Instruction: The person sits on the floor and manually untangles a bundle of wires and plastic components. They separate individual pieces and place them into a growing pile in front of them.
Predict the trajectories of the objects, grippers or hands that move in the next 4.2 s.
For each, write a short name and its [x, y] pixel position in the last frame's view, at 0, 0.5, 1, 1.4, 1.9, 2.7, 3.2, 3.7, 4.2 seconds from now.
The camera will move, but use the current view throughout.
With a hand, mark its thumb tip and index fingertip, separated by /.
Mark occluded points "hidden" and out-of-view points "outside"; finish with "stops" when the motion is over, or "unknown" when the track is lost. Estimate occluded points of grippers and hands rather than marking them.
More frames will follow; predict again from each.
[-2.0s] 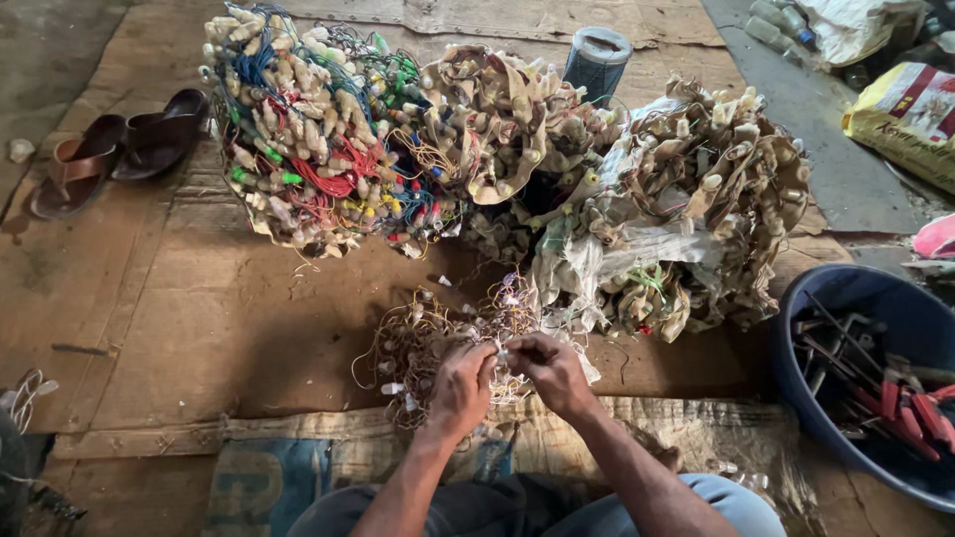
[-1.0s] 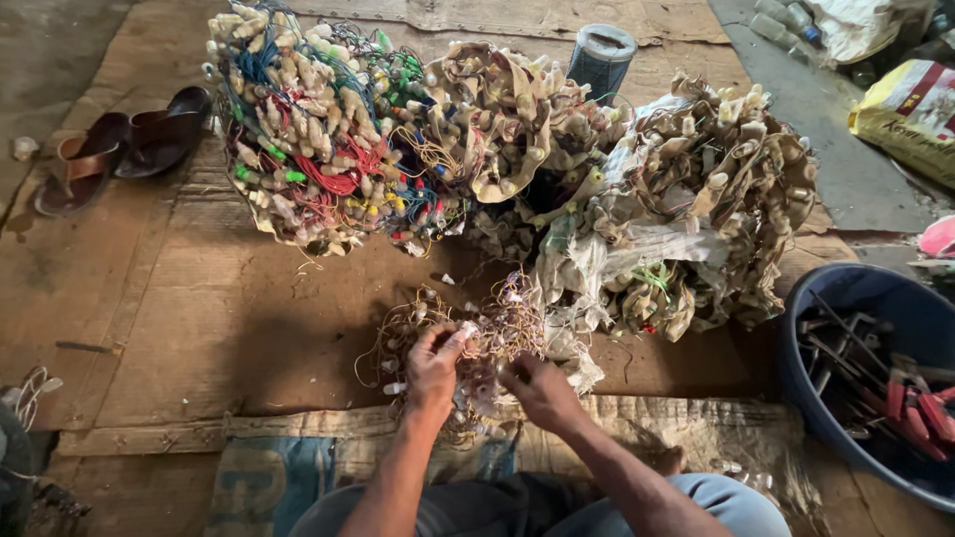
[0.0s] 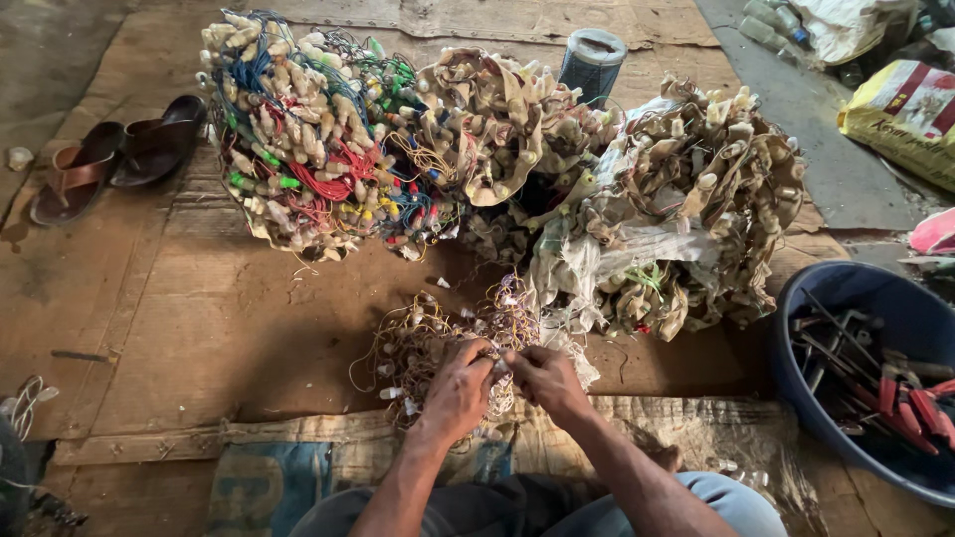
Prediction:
left hand: [486, 375]/[488, 369] [484, 355]/[479, 349] [465, 342]/[468, 334] [492, 368]/[493, 351] [494, 367]/[491, 364] [461, 342]/[476, 358] [475, 354]/[473, 336] [505, 378]/[499, 357] [497, 365]/[493, 358]
right hand: [509, 357]/[507, 364] [527, 364]/[526, 361] [470, 399]/[477, 387] [512, 351]/[509, 385] [507, 360]/[505, 361] [526, 356]/[528, 356] [490, 421]/[493, 417] [517, 356]/[520, 386] [510, 368]/[502, 362]

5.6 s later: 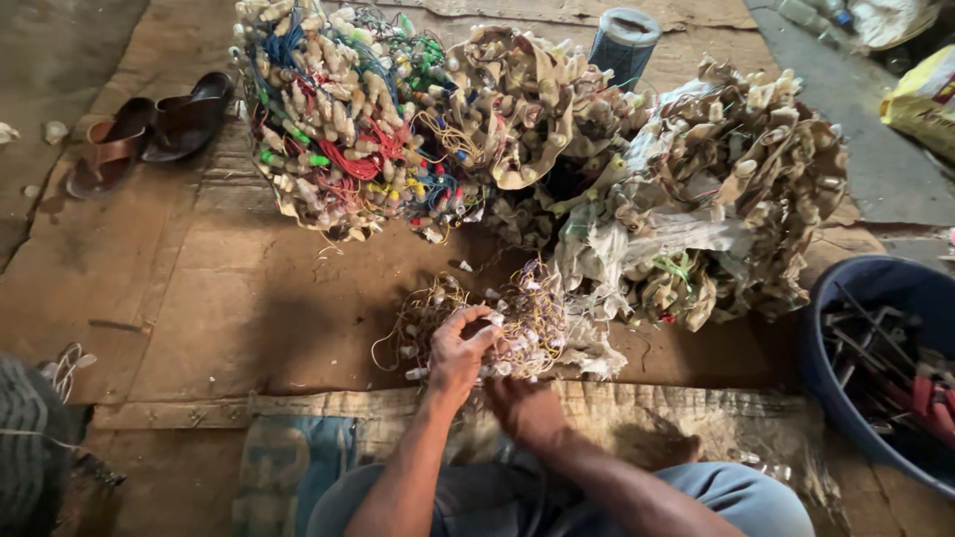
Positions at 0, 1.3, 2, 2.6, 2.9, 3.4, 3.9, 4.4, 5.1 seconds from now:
left hand: [497, 328]/[493, 312] [520, 362]/[525, 341] [520, 345]/[519, 342] [515, 348]/[516, 342] [522, 360]/[523, 343] [519, 358]/[519, 348] [517, 355]/[516, 343] [517, 354]/[519, 352] [519, 355]/[519, 350]
right hand: [493, 402]/[486, 384] [533, 337]/[533, 342] [555, 339]/[551, 336] [533, 346]/[527, 340] [533, 354]/[529, 359] [541, 340]/[539, 342] [540, 339]/[536, 343] [536, 336]/[534, 353] [535, 336]/[530, 350]

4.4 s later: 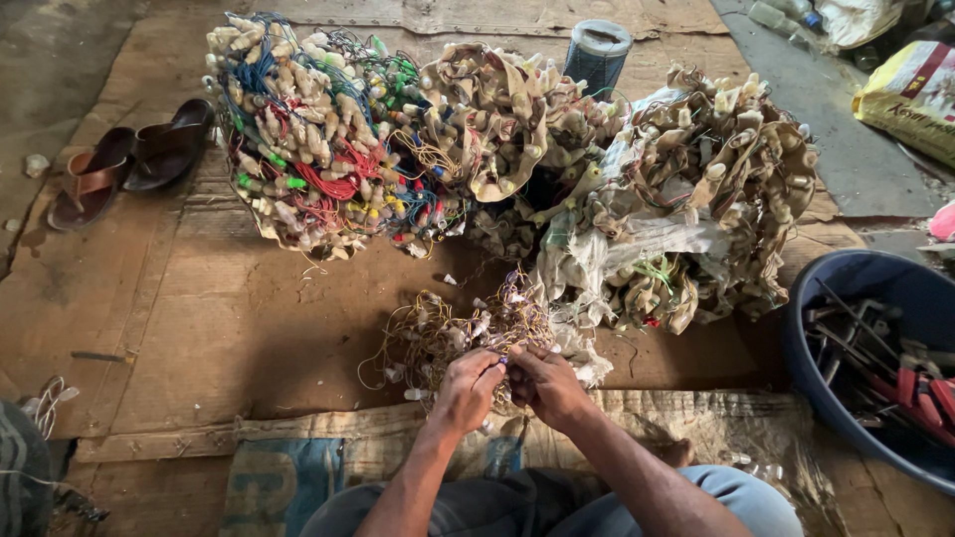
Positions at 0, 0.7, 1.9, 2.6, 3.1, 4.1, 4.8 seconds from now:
left hand: [499, 367]/[501, 364] [502, 367]/[502, 362] [465, 333]/[472, 332] [520, 390]/[520, 357] [512, 370]/[508, 367] [419, 328]/[447, 336] [503, 379]/[497, 356]
right hand: [518, 347]/[516, 364] [517, 347]/[513, 361] [660, 414]/[658, 401] [527, 372]/[515, 370] [523, 357]/[517, 364] [498, 401]/[492, 382] [515, 368]/[506, 386]

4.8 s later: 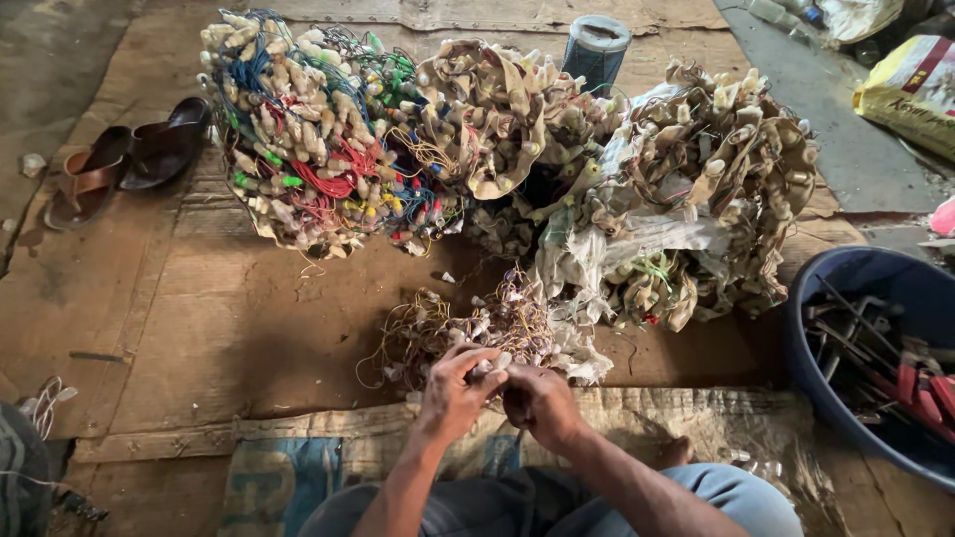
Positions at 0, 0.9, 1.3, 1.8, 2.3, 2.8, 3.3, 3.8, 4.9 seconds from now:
left hand: [501, 377]/[495, 355] [502, 374]/[498, 372] [495, 365]/[497, 370] [459, 350]/[461, 349] [457, 355]/[464, 350] [488, 380]/[489, 372] [496, 368]/[489, 381] [497, 368]/[491, 394] [491, 374]/[495, 386]
right hand: [513, 366]/[504, 385] [511, 367]/[512, 367] [521, 378]/[512, 360] [496, 382]/[491, 375] [513, 355]/[506, 371] [516, 351]/[513, 377] [512, 363]/[503, 360] [513, 359]/[518, 381] [511, 366]/[500, 359]

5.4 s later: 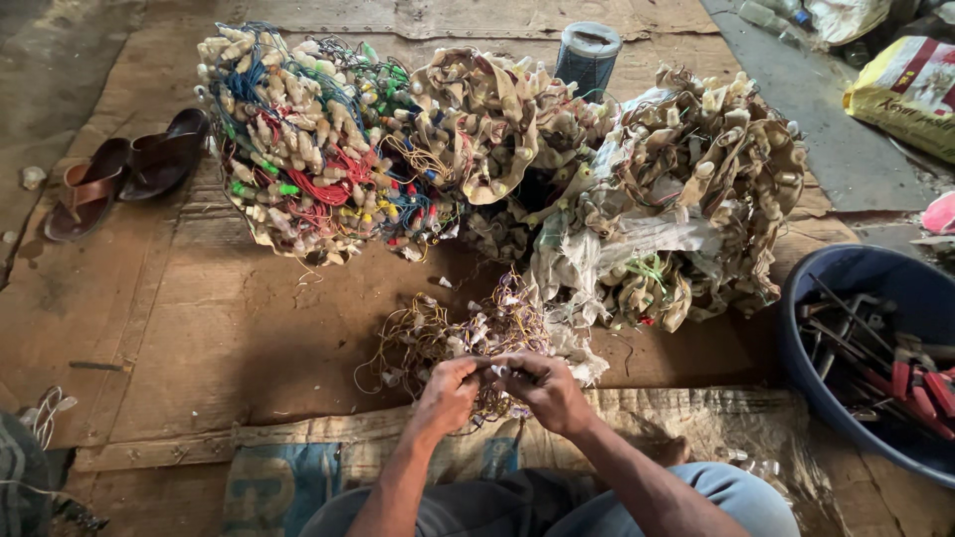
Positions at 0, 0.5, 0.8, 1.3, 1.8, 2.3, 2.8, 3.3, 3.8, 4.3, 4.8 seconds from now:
left hand: [476, 377]/[491, 369] [478, 370]/[489, 363] [476, 374]/[491, 370] [490, 369]/[489, 360] [500, 378]/[498, 368] [496, 369]/[488, 368] [497, 373]/[498, 361] [492, 377]/[488, 374] [452, 342]/[454, 342] [472, 356]/[480, 355] [467, 353]/[472, 351]
right hand: [503, 380]/[489, 367] [502, 382]/[497, 361] [503, 382]/[492, 363] [507, 373]/[500, 350] [513, 368]/[511, 373] [525, 351]/[521, 353] [510, 360]/[507, 370] [503, 369]/[500, 367] [596, 340]/[590, 355] [554, 341]/[551, 358] [545, 354]/[541, 373]

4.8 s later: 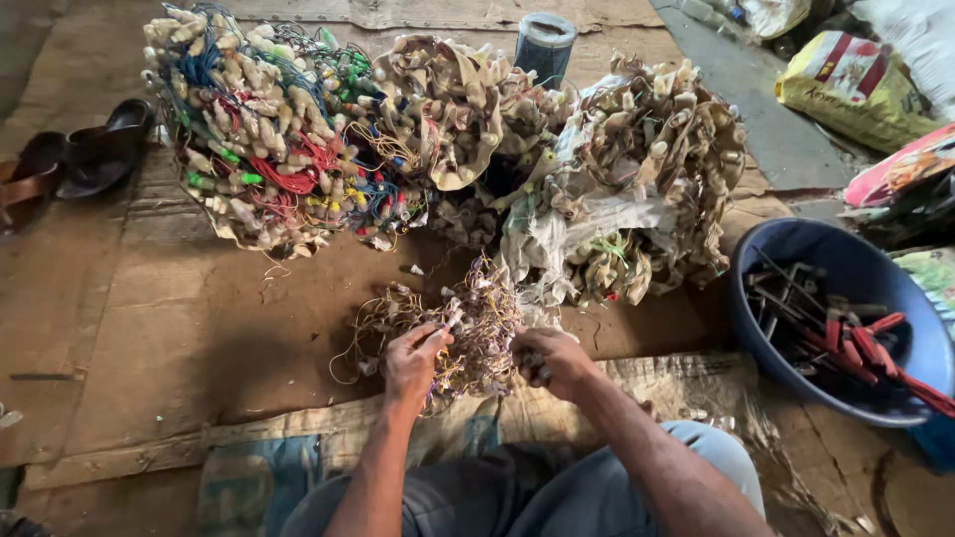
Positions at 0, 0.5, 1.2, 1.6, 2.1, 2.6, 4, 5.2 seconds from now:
left hand: [443, 334]/[448, 332] [440, 350]/[444, 343] [431, 345]/[438, 336] [432, 339]/[439, 330] [472, 358]/[469, 345] [471, 366]/[467, 362] [447, 337]/[452, 341] [449, 354]/[441, 340]
right hand: [519, 330]/[517, 348] [661, 381]/[675, 383] [514, 387]/[506, 358] [473, 361]/[476, 348] [492, 353]/[481, 345] [491, 358]/[483, 363] [517, 343]/[511, 342] [463, 370]/[463, 362]

